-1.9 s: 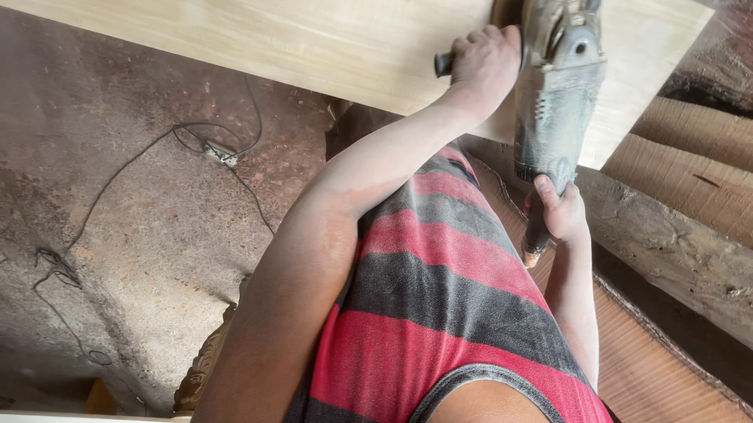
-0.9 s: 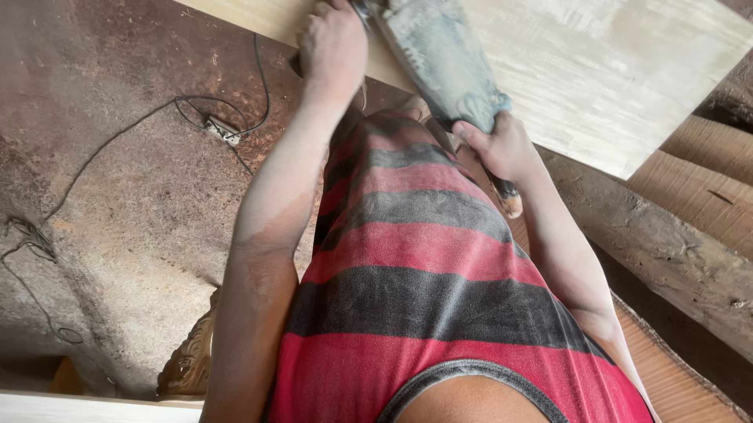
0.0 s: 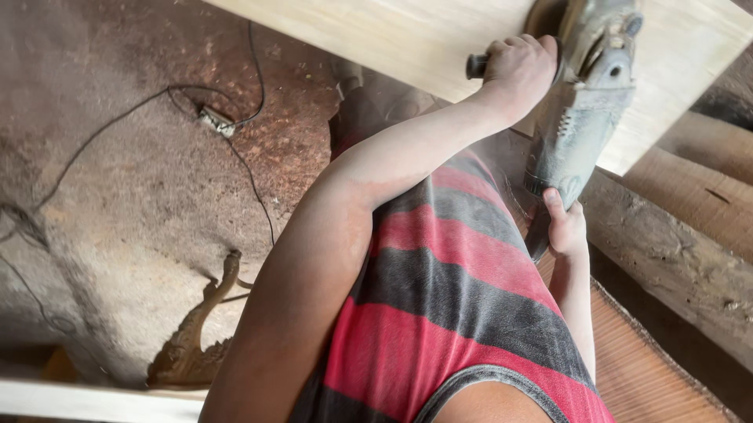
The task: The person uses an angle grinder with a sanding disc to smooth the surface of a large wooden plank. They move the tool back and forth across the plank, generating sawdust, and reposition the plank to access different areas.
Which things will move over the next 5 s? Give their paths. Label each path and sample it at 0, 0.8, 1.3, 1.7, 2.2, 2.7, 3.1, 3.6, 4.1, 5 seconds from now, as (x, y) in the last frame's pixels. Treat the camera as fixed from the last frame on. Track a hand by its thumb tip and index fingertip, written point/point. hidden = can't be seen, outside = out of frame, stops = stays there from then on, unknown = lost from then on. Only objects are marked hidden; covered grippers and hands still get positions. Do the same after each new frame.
grey angle grinder with sanding disc: (587, 103) (437, 69) (527, 101) (566, 112) (436, 70) (390, 66) (481, 125) (541, 140) (542, 144) (513, 158)
left hand: (530, 57)/(528, 51) (348, 36)/(342, 37) (453, 65)/(444, 65) (512, 60)/(509, 55) (377, 47)/(364, 20) unknown
right hand: (550, 189)/(539, 195) (450, 157)/(481, 148) (517, 188)/(527, 192) (528, 196)/(532, 192) (440, 164)/(450, 158) (400, 140)/(425, 136) (470, 195)/(480, 197) (511, 204)/(511, 215) (498, 206)/(493, 213) (480, 226)/(478, 230)

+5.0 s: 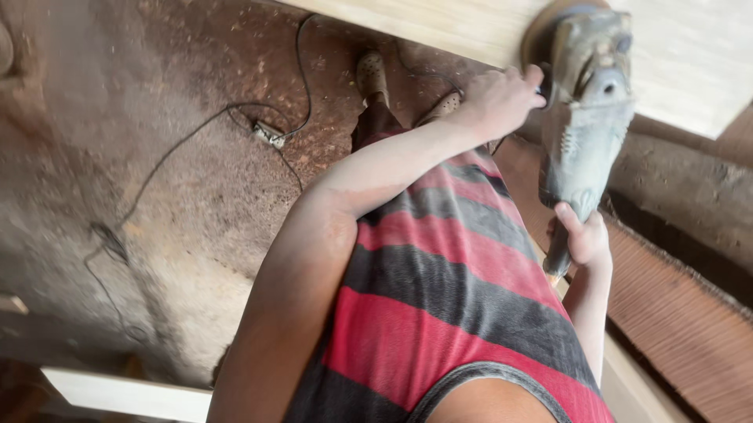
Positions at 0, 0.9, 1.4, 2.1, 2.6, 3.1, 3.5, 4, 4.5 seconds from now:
grey angle grinder with sanding disc: (588, 127) (387, 7) (388, 6) (434, 36) (534, 91) (585, 130) (472, 80) (393, 54) (496, 69)
left hand: (542, 101)/(525, 78) (299, 2)/outside (308, 2)/(294, 1) outside (463, 38)/(454, 31) (541, 63)/(539, 57) (401, 38)/(397, 26) (309, 20)/(301, 17) (419, 43)/(410, 43)
right hand: (557, 206)/(555, 213) (416, 100)/(448, 88) (413, 100)/(436, 103) (449, 109)/(460, 129) (530, 169)/(531, 189) (551, 204)/(537, 207) (467, 171)/(469, 171) (422, 136)/(435, 128) (517, 153)/(524, 152)

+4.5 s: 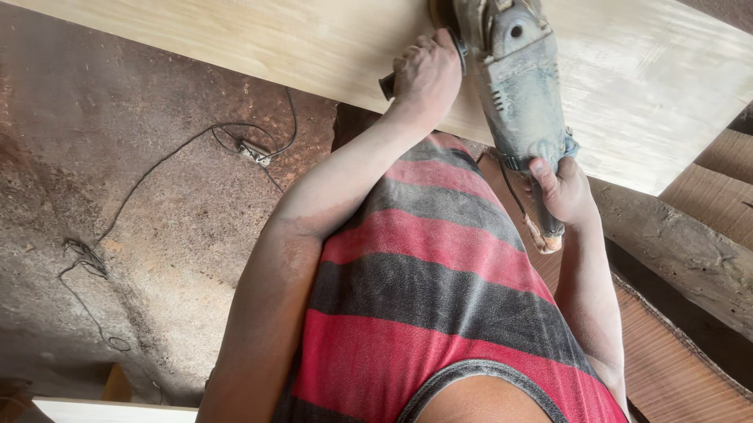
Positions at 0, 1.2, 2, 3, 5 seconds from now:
grey angle grinder with sanding disc: (518, 82) (378, 38) (552, 47) (422, 32) (379, 10)
left hand: (445, 53)/(435, 53) (303, 23)/(296, 25) (475, 8)/(468, 6) (338, 18)/(337, 29) outside
right hand: (536, 163)/(537, 161) (394, 100)/(418, 105) (549, 140)/(541, 146) (454, 114)/(477, 117) (413, 95)/(439, 101)

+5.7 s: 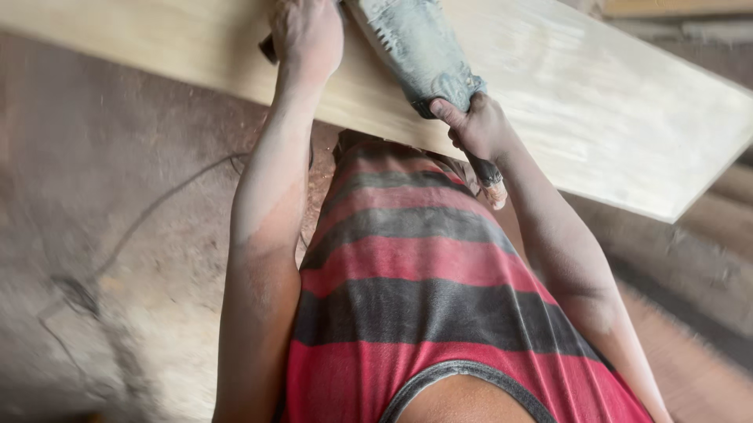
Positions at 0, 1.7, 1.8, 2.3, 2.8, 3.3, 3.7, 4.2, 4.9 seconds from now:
grey angle grinder with sanding disc: (409, 40) (591, 89) (569, 87) (421, 73) (535, 110) (571, 129) (493, 103) (589, 118) (549, 87)
right hand: (434, 102)/(455, 118) (557, 162)/(540, 176) (534, 163)/(520, 183) (438, 158)/(463, 165) (523, 185)/(534, 200) (540, 193)/(532, 206) (488, 181)/(507, 192) (550, 185)/(540, 204) (514, 165)/(509, 187)

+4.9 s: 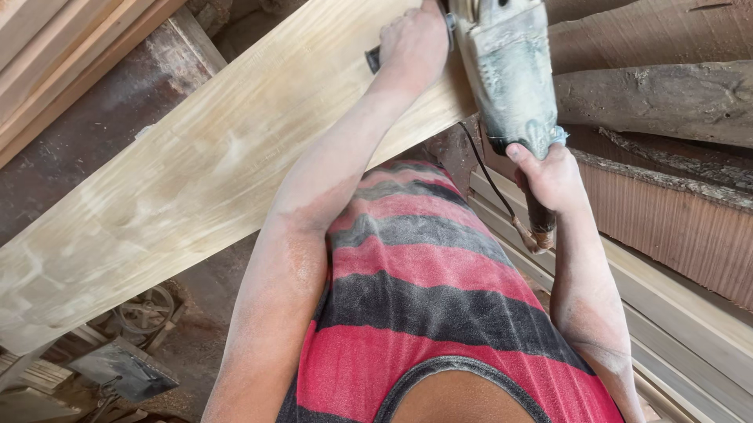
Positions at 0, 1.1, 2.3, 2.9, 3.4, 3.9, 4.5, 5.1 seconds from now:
grey angle grinder with sanding disc: (509, 59) (455, 90) (494, 141) (530, 150) (547, 126) (509, 150) (524, 104) (532, 108)
left hand: (428, 30)/(424, 25) (387, 69)/(382, 53) (428, 129)/(420, 117) (468, 122)/(463, 117) (471, 97)/(467, 90) (441, 129)/(437, 119) (453, 69)/(453, 64) (460, 77)/(459, 64)
right hand: (511, 152)/(527, 170) (469, 176)/(500, 173) (515, 220)/(549, 214) (525, 231)/(542, 225) (545, 209)/(568, 213) (514, 230)/(545, 222) (515, 193)/(530, 204) (531, 195)/(547, 199)

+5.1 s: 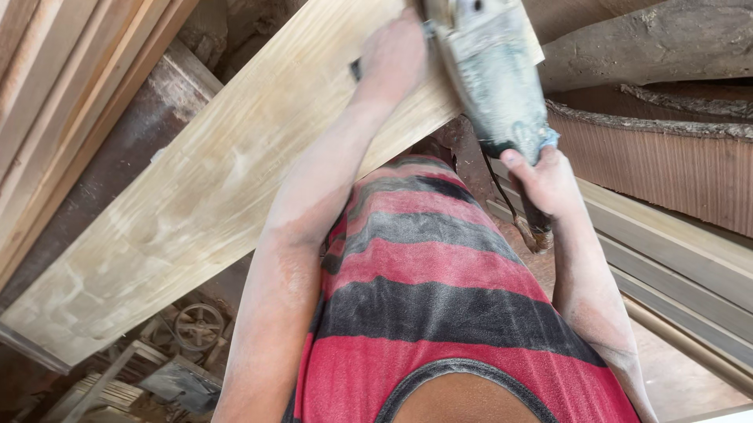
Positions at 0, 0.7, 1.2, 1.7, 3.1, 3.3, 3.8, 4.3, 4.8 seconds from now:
grey angle grinder with sanding disc: (492, 63) (498, 113) (481, 128) (498, 62) (502, 134) (560, 114) (522, 134) (440, 138) (382, 108)
left hand: (410, 41)/(408, 28) (428, 84)/(425, 81) (418, 106)/(412, 97) (420, 30)/(422, 21) (431, 122)/(425, 114) (480, 88)/(475, 85) (445, 108)/(442, 105) (376, 137)/(364, 127) (337, 110)/(318, 105)
right hand: (505, 158)/(528, 161) (509, 200)/(522, 203) (495, 209)/(510, 206) (501, 155)/(516, 163) (530, 211)/(558, 198) (564, 199)/(580, 197) (522, 213)/(532, 216) (475, 217)/(511, 200) (415, 196)/(428, 188)

